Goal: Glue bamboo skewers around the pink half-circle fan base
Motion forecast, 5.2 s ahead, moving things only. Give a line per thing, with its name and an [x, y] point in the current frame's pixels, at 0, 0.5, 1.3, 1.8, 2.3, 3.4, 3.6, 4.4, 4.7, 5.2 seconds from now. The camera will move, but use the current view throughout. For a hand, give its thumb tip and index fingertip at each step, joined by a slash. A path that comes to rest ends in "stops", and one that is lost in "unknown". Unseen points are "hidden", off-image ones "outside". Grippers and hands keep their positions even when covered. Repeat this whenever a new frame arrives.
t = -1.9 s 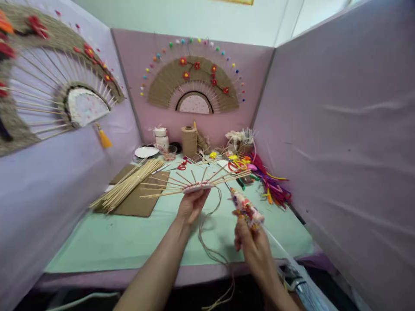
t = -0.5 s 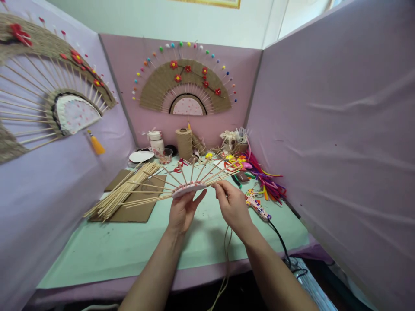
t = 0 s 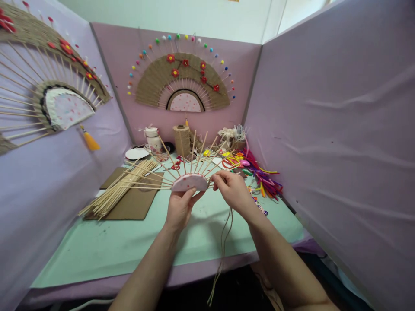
pink half-circle fan base with bamboo skewers: [190, 182] [192, 187] [196, 191] [196, 186] [195, 183] [207, 188] [216, 184] [214, 189] stops
length of jute twine: [224, 235] [225, 218] [227, 216] hidden hidden [172, 217] [173, 217] [157, 220] [181, 217] [199, 183]
left hand: [196, 186]/[191, 177] [199, 190]/[195, 182] [204, 194]/[198, 185] unknown
right hand: [215, 176]/[213, 186] [212, 168]/[212, 180] [204, 179]/[206, 187] [153, 199]/[147, 201] unknown

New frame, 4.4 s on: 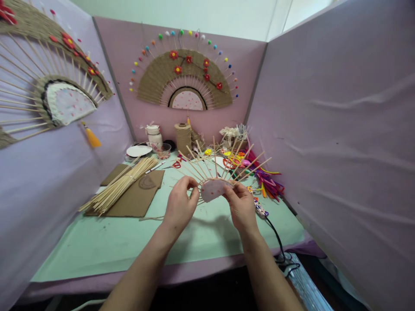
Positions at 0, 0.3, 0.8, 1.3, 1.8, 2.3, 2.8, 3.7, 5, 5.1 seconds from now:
pink half-circle fan base with bamboo skewers: [215, 188] [215, 190] [214, 191] [214, 191] [215, 192] [214, 193] [213, 194] [212, 186] [212, 198] [214, 199]
length of jute twine: [158, 219] [181, 215] [200, 182] [200, 182] [202, 178] [201, 183] [160, 223] [160, 223] [166, 223] [167, 223]
left hand: [195, 188]/[198, 187] [198, 184]/[195, 180] [199, 181]/[200, 178] [201, 179]/[201, 176] [200, 177]/[205, 177] [196, 186]/[204, 183] [196, 189]/[201, 185] [195, 188]/[199, 181] [200, 195]/[203, 195] [202, 196]/[206, 195]
right hand: [225, 185]/[224, 181] [224, 186]/[224, 182] [224, 187]/[223, 183] [223, 187]/[223, 185] [224, 188]/[223, 186] [224, 189]/[224, 186] [227, 190]/[224, 189] [226, 182]/[224, 182] [224, 196]/[225, 194] [226, 197]/[227, 195]

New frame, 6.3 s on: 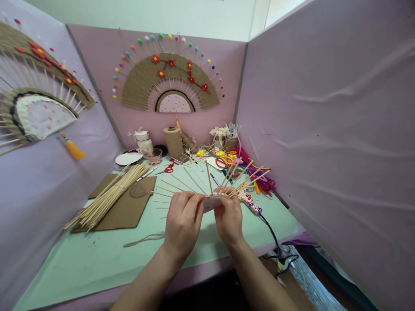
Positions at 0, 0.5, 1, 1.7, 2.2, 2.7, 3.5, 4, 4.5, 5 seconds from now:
pink half-circle fan base with bamboo skewers: [212, 202] [210, 203] [211, 205] [210, 204] [210, 205] [210, 205] [206, 208] [207, 207] [211, 201] [196, 193]
length of jute twine: [154, 237] [152, 237] [153, 237] [159, 235] [158, 235] [157, 235] [153, 236] [154, 235] [166, 232] [164, 229]
left hand: [202, 201]/[205, 197] [196, 206]/[202, 202] [201, 208]/[203, 206] [200, 205]/[207, 199] [198, 209]/[207, 203] [201, 210]/[210, 201] [193, 214]/[198, 213] [196, 214]/[204, 208] [207, 231]/[205, 225] [190, 193]/[191, 189]
right hand: [220, 195]/[223, 194] [220, 195]/[222, 193] [217, 197]/[222, 197] [216, 198]/[221, 198] [216, 198]/[221, 198] [215, 199]/[220, 199] [215, 199]/[220, 199] [215, 201]/[219, 200] [227, 195]/[227, 192] [210, 194]/[211, 191]

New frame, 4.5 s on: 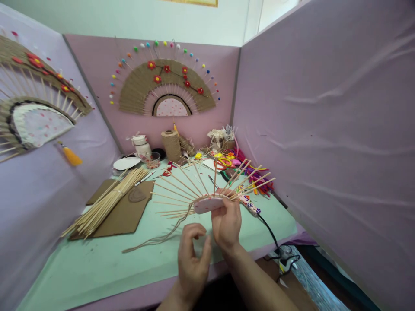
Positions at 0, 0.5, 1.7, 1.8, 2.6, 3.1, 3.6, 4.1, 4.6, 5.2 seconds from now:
pink half-circle fan base with bamboo skewers: [208, 204] [193, 196] [191, 201] [192, 201] [194, 206] [193, 207] [194, 209] [190, 202] [194, 204] [195, 206]
length of jute twine: [163, 237] [162, 234] [159, 235] [158, 235] [158, 235] [159, 236] [158, 238] [156, 237] [153, 239] [153, 241]
left hand: [205, 234]/[203, 228] [188, 196]/[189, 192] [186, 201]/[186, 195] [186, 201]/[187, 196] [188, 204]/[190, 202] [187, 206]/[187, 202] [191, 211]/[192, 206] [183, 201]/[184, 199] [196, 204]/[189, 200] [199, 207]/[191, 206]
right hand: [224, 197]/[224, 194] [207, 197]/[208, 193] [205, 202]/[205, 198] [205, 202]/[206, 198] [204, 205]/[210, 202] [207, 204]/[209, 201] [207, 208]/[212, 204] [198, 212]/[210, 200] [204, 210]/[208, 192] [207, 210]/[207, 194]

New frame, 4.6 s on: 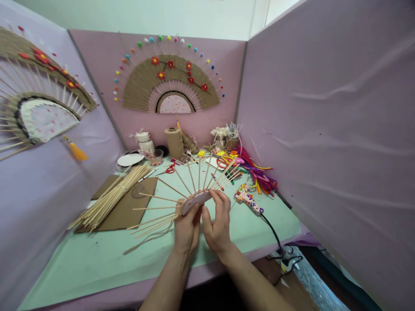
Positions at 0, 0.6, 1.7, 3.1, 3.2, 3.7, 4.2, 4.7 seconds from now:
pink half-circle fan base with bamboo skewers: [196, 201] [197, 204] [207, 187] [212, 191] [212, 191] [210, 191] [214, 187] [214, 195]
length of jute twine: [156, 235] [156, 236] [164, 219] [156, 222] [154, 211] [144, 235] [186, 199] [178, 198]
left hand: [198, 202]/[191, 198] [201, 204]/[193, 203] [184, 203]/[193, 203] [175, 209]/[170, 207] [171, 207]/[164, 211] [154, 240]/[155, 237] [157, 214]/[155, 219] [197, 192]/[200, 197]
right hand: [207, 208]/[211, 189] [209, 207]/[209, 192] [211, 189]/[211, 185] [217, 191]/[218, 188] [216, 192]/[217, 187] [216, 191]/[217, 187] [217, 190]/[218, 187] [213, 198]/[213, 191]

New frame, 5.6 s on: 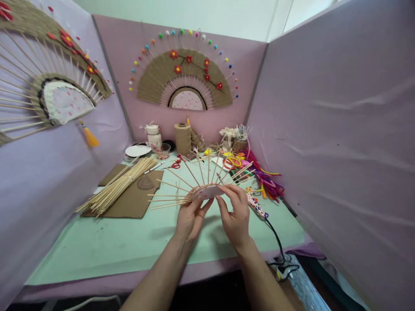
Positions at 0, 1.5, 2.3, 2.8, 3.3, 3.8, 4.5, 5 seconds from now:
pink half-circle fan base with bamboo skewers: [208, 192] [204, 197] [203, 194] [197, 189] [191, 189] [197, 192] stops
length of jute twine: [184, 198] [179, 206] [176, 212] [227, 258] [206, 243] [205, 247] [202, 249] [205, 248]
left hand: [202, 194]/[198, 189] [210, 199]/[206, 187] [205, 201]/[193, 182] [198, 193]/[193, 184] [193, 192]/[187, 186] [200, 197]/[195, 189] [198, 195]/[193, 187] [199, 193]/[194, 188]
right hand: [221, 198]/[219, 187] [212, 201]/[204, 192] [201, 213]/[194, 208] [218, 238]/[215, 240] [228, 213]/[222, 204] [203, 193]/[209, 192] [207, 194]/[209, 191] [204, 208]/[203, 203]

